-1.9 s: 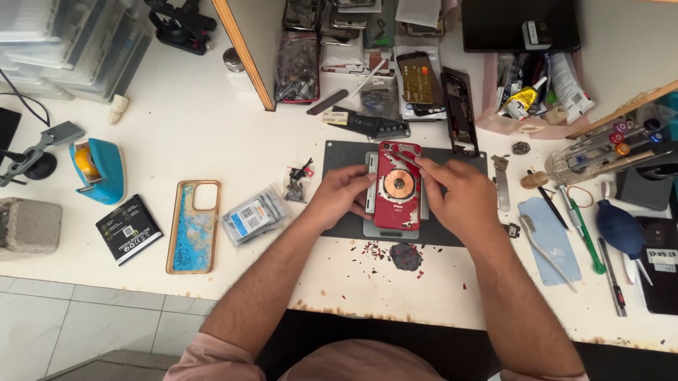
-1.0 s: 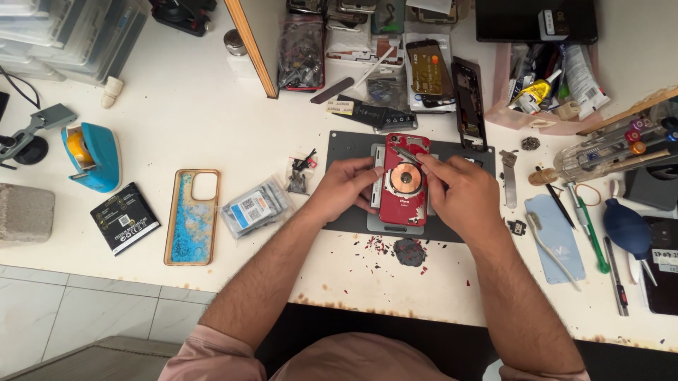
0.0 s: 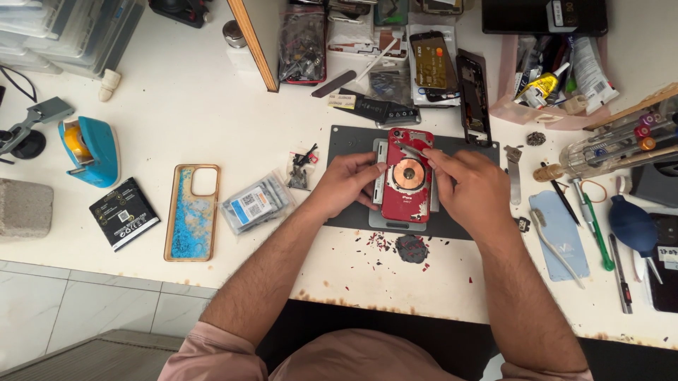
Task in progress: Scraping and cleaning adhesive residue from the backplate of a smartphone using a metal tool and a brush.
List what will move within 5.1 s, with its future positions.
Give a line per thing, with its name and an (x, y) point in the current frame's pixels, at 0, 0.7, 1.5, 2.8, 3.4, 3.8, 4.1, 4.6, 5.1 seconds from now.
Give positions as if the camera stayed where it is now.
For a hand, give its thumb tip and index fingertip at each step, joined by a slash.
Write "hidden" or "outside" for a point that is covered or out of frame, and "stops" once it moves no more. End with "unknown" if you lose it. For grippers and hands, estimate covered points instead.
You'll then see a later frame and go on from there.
metal scalpel scraping tool: (420, 155) (416, 152) (416, 151) (420, 150) (418, 150) (432, 149) (405, 134) (399, 133) (418, 177)
right hand: (434, 161)/(428, 153) (432, 161)/(426, 153) (432, 160)/(423, 154) (431, 158)/(427, 151) (433, 157)/(428, 148) (425, 155)/(428, 146) (406, 143)/(407, 131) (397, 141)/(397, 132) (437, 206)/(433, 193)

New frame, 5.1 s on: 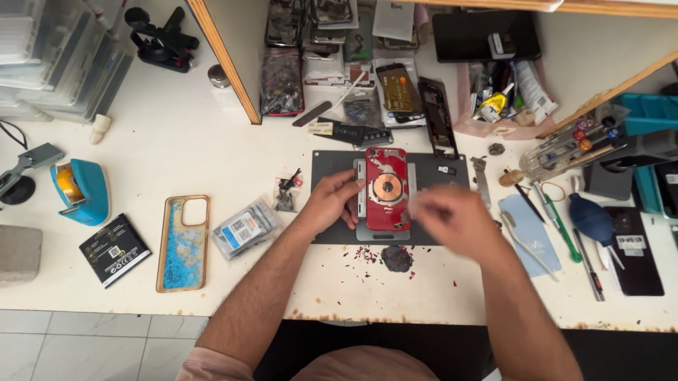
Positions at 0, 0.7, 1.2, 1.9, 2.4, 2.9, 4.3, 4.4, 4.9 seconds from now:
metal scalpel scraping tool: (395, 190) (425, 247) (393, 171) (392, 171) (426, 157) (422, 156) (447, 159) stops
left hand: (363, 183)/(370, 178) (361, 183)/(357, 169) (363, 185)/(358, 167) (364, 184)/(360, 168) (362, 174)/(360, 168) (367, 184)/(359, 166) (364, 188)/(360, 155) stops
right hand: (413, 213)/(408, 202) (420, 248)/(413, 236) (404, 180)/(400, 170) (407, 185)/(399, 170) (420, 165)/(426, 170) (415, 166)/(427, 185) (423, 166)/(440, 179) stops

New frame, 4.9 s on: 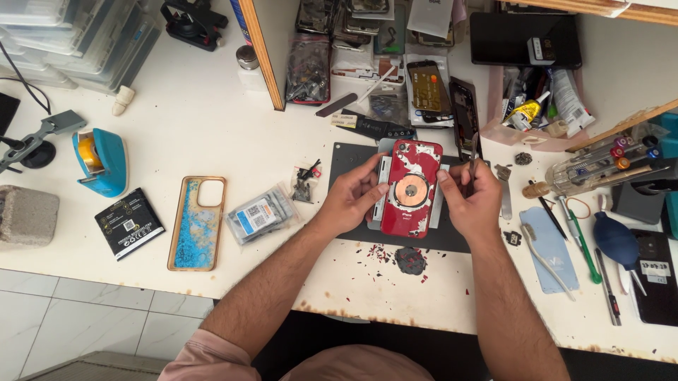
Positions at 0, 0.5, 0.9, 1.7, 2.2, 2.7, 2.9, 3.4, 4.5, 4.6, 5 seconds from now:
red smartphone clamped in a grey metal fixture: (411, 189) (411, 190) (410, 190) (411, 191) (417, 190) (415, 190) (407, 190) (396, 190) (393, 190) (391, 195) (391, 196)
metal scalpel scraping tool: (472, 165) (472, 165) (472, 165) (473, 162) (480, 160) (481, 160) (475, 162) (459, 158) (458, 187) (452, 199) (453, 201)
left hand: (383, 187)/(383, 156) (383, 188)/(384, 156) (382, 187)/(383, 156) (382, 188)/(383, 157) (387, 193)/(384, 156) (386, 188)/(383, 155) (379, 178)/(380, 157) (385, 172)/(385, 157) (378, 176)/(381, 158) (380, 179)/(381, 156) (375, 189)/(373, 157)
right hand: (444, 170)/(462, 186) (443, 172)/(462, 186) (441, 172)/(461, 186) (442, 173)/(461, 186) (448, 169)/(467, 184) (448, 171)/(468, 184) (438, 172)/(462, 185) (426, 177)/(447, 185) (422, 200)/(439, 213) (416, 210)/(434, 223) (459, 210)/(448, 231)

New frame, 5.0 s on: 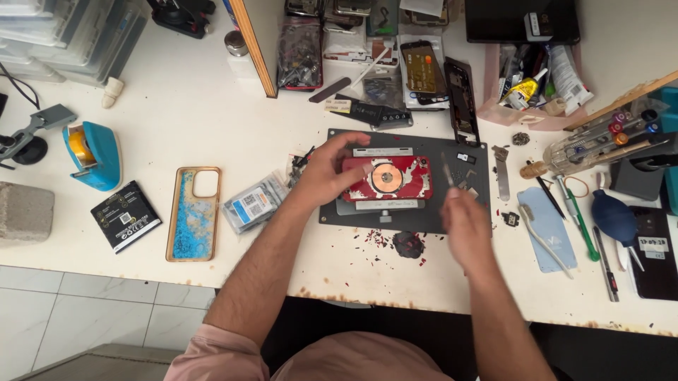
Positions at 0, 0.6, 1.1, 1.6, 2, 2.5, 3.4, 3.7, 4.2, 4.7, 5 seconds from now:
metal scalpel scraping tool: (450, 182) (460, 197) (451, 185) (446, 177) (437, 177) (434, 174) stops
left hand: (371, 172)/(368, 140) (379, 218)/(384, 144) (386, 214)/(381, 143) (393, 218)/(373, 152) stops
right hand: (457, 191)/(445, 213) (460, 203)/(460, 187) (463, 198)/(458, 188) (457, 197)/(454, 179) (450, 197)/(444, 178) (446, 192)/(441, 175) stops

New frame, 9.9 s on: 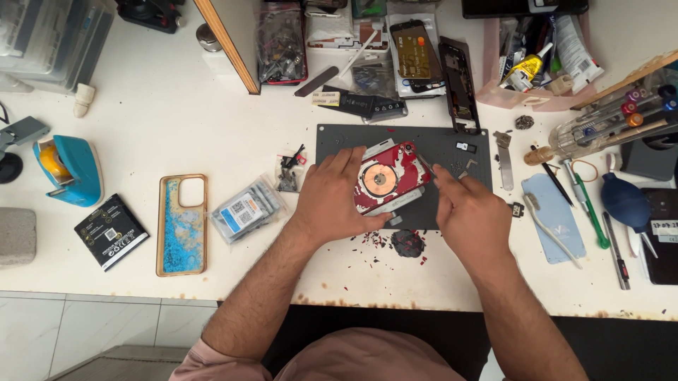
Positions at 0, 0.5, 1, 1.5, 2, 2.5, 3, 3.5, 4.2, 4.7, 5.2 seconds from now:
metal scalpel scraping tool: (429, 167) (433, 167) (432, 161) (432, 167) (430, 165) (428, 165) (427, 165) (425, 164) (447, 164) (461, 153) (453, 147)
left hand: (386, 215)/(362, 149) (385, 216)/(362, 150) (385, 215)/(362, 148) (385, 216)/(363, 148) (385, 216)/(363, 149) (384, 216)/(363, 150) (384, 218)/(363, 150) (385, 216)/(362, 151) (384, 217)/(361, 150) (382, 222)/(365, 150) (362, 210)/(395, 141)
right hand: (443, 182)/(438, 171) (446, 178)/(443, 169) (453, 176)/(444, 167) (443, 179)/(442, 169) (446, 182)/(439, 168) (448, 183)/(438, 167) (444, 188)/(435, 167) (446, 186)/(434, 166) (454, 184)/(450, 163) (470, 166)/(464, 165) (460, 163)/(450, 160)

